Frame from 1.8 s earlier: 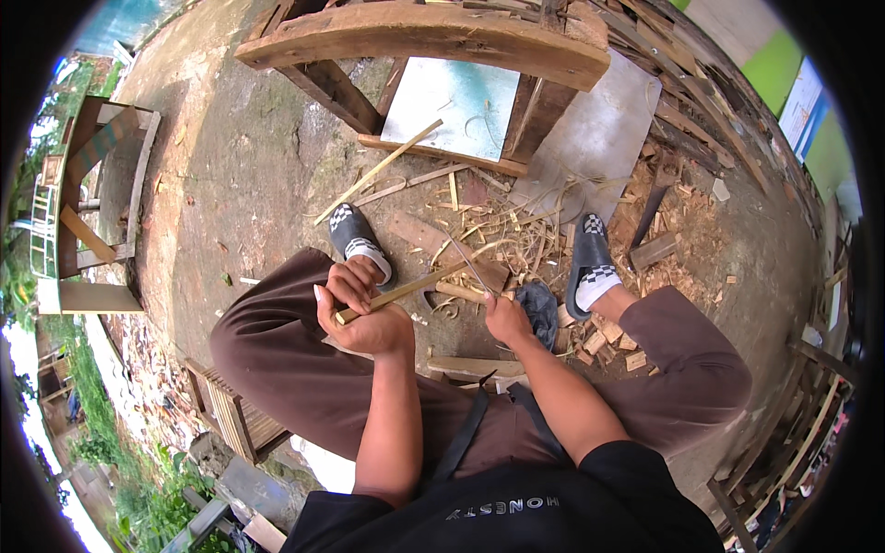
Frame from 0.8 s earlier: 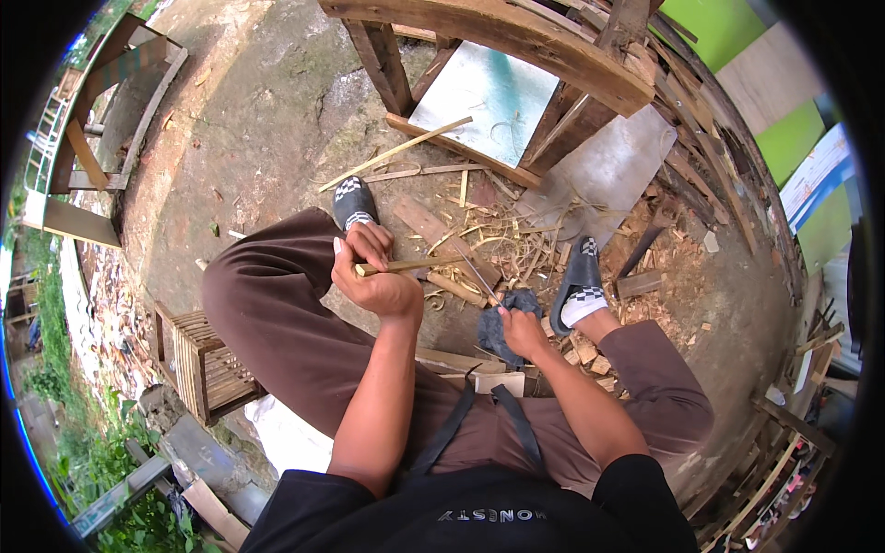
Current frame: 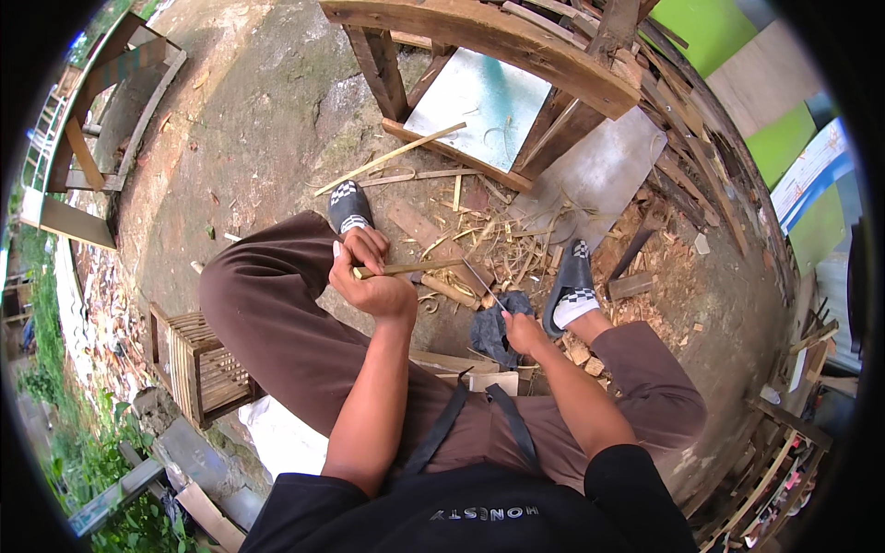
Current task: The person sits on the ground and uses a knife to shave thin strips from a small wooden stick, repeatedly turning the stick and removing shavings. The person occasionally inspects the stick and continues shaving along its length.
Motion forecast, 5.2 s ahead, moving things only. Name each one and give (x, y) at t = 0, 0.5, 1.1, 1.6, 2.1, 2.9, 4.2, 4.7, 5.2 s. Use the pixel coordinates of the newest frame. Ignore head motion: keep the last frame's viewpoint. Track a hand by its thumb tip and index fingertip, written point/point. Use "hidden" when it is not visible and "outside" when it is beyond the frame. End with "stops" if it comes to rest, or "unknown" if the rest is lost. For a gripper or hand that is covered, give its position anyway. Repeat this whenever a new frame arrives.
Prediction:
short bamboo stick: (409, 268) (408, 269) (413, 276) (396, 283) (395, 283) (407, 287) (428, 288) (428, 288) (437, 289)
long-bladed knife: (485, 286) (489, 275) (532, 304) hidden hidden (481, 238) (432, 256) stops
left hand: (336, 244)/(365, 269) (331, 246)/(365, 270) (345, 234)/(375, 268) (316, 246)/(351, 279) (312, 241)/(344, 276) (341, 246)/(367, 281) (361, 268)/(383, 299) (356, 266)/(382, 296) (373, 270)/(403, 297)
right hand: (503, 313)/(512, 331) (509, 303)/(518, 316) (521, 310)/(530, 302) (517, 337)/(515, 306) (517, 323)/(516, 298) (507, 286)/(488, 303) (454, 309)/(457, 334) stops

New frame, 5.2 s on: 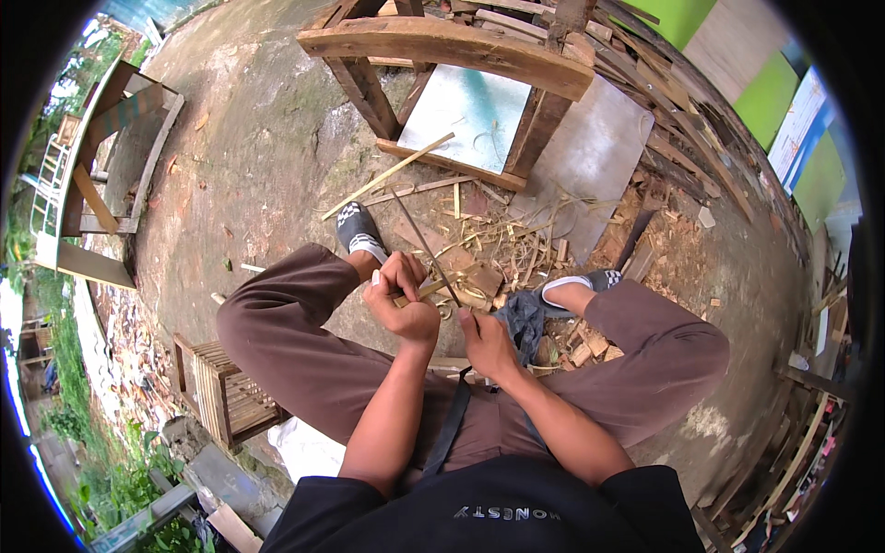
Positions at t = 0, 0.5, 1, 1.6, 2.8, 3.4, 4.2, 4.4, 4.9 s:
short bamboo stick: (436, 286) (444, 278) (442, 274) (425, 268) (438, 264) (442, 262) (446, 267) (451, 263) (428, 259)
long-bladed knife: (431, 256) (461, 257) (445, 251) (433, 252) (449, 249) (448, 245) (483, 277) (478, 269) (414, 245)
left hand: (374, 274)/(406, 298) (386, 263)/(417, 289) (364, 269)/(418, 302) (329, 283)/(389, 296) (348, 281)/(406, 292) (362, 272)/(412, 291) (366, 275)/(415, 293) (378, 271)/(425, 290) (353, 262)/(392, 297)
right hand: (461, 307)/(469, 330) (477, 297)/(480, 312) (470, 299)/(472, 323) (460, 297)/(467, 320) (471, 294)/(478, 310) (471, 291)/(475, 306) (491, 298)/(493, 323) (488, 293)/(490, 317) (453, 289)/(462, 311)

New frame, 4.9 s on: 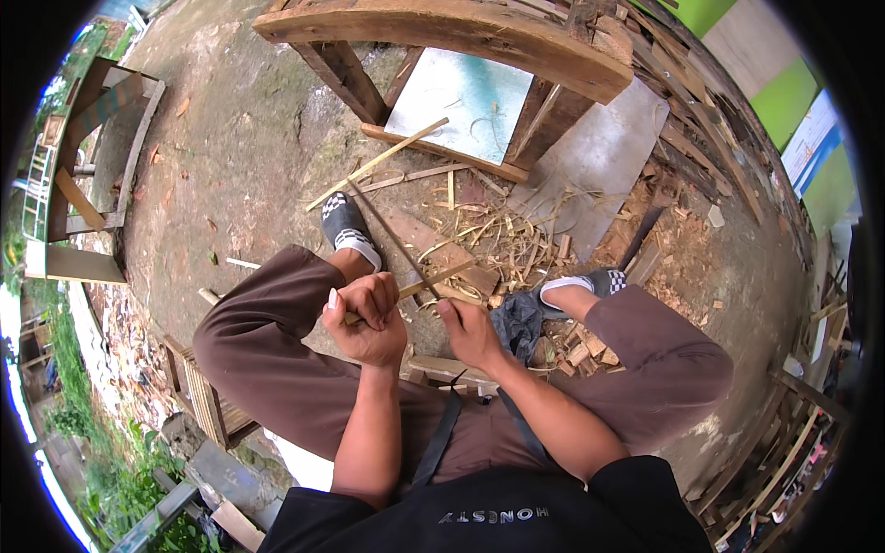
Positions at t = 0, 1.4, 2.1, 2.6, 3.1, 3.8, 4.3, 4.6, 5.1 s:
short bamboo stick: (413, 288) (411, 290) (413, 291) (418, 289) (431, 277) (401, 296) (412, 299) stops
long-bladed knife: (402, 250) (423, 256) (413, 256) (435, 261) (454, 250) (408, 266) (428, 266) (439, 269) (443, 278)
left hand: (328, 296)/(374, 329) (317, 306)/(368, 333) (322, 308)/(373, 332) (327, 306)/(374, 329) (348, 292)/(385, 319) (300, 306)/(353, 333) (316, 322)/(369, 340) stops
right hand: (444, 300)/(454, 320) (442, 308)/(448, 334) (442, 312)/(448, 335) (452, 304)/(455, 331) (465, 292)/(466, 314) (440, 316)/(452, 339) (453, 306)/(463, 327) (455, 308)/(464, 332) (462, 310)/(472, 334)

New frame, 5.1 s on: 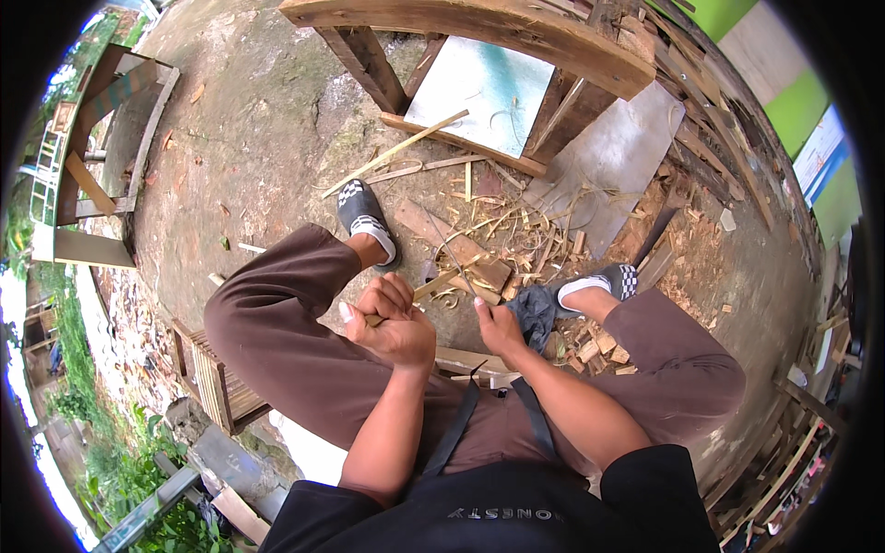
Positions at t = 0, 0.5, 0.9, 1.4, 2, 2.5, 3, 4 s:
short bamboo stick: (429, 288) (404, 298) (405, 301) (414, 311) (419, 315) (419, 324) (421, 321) (407, 327)
long-bladed knife: (458, 268) (459, 282) (460, 282) (488, 290) (481, 285) (464, 292) (506, 284) (477, 295)
left hand: (336, 305)/(387, 324) (330, 293)/(380, 312) (334, 300)/(378, 315) (342, 316)/(389, 329) (343, 330)/(389, 342) (343, 346)/(388, 357) (335, 344)/(380, 357) (337, 358)/(390, 361)
right hand: (476, 301)/(485, 325) (503, 322)/(518, 342) (505, 321)/(520, 335) (514, 317)/(525, 332) (508, 315)/(524, 334) (509, 318)/(522, 333) (522, 309)/(535, 325) (520, 334)/(526, 329)

